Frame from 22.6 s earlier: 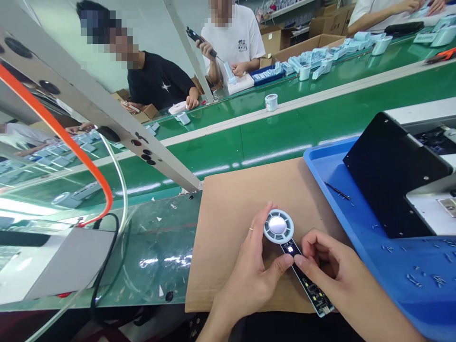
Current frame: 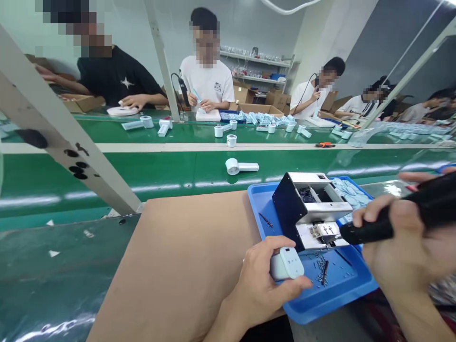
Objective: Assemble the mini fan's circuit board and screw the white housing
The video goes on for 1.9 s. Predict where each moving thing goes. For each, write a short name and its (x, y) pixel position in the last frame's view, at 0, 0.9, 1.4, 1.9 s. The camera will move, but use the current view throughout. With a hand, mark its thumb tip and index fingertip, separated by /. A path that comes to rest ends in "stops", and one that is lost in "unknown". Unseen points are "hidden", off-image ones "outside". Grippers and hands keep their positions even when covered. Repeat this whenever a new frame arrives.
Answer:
black electric screwdriver: (413, 211) (426, 192) (412, 190) (394, 210)
left hand: (313, 281)/(293, 249) (307, 283)/(291, 247) stops
right hand: (383, 202)/(442, 179) (375, 200)/(407, 183) (369, 202)/(399, 184) (399, 196)/(437, 162)

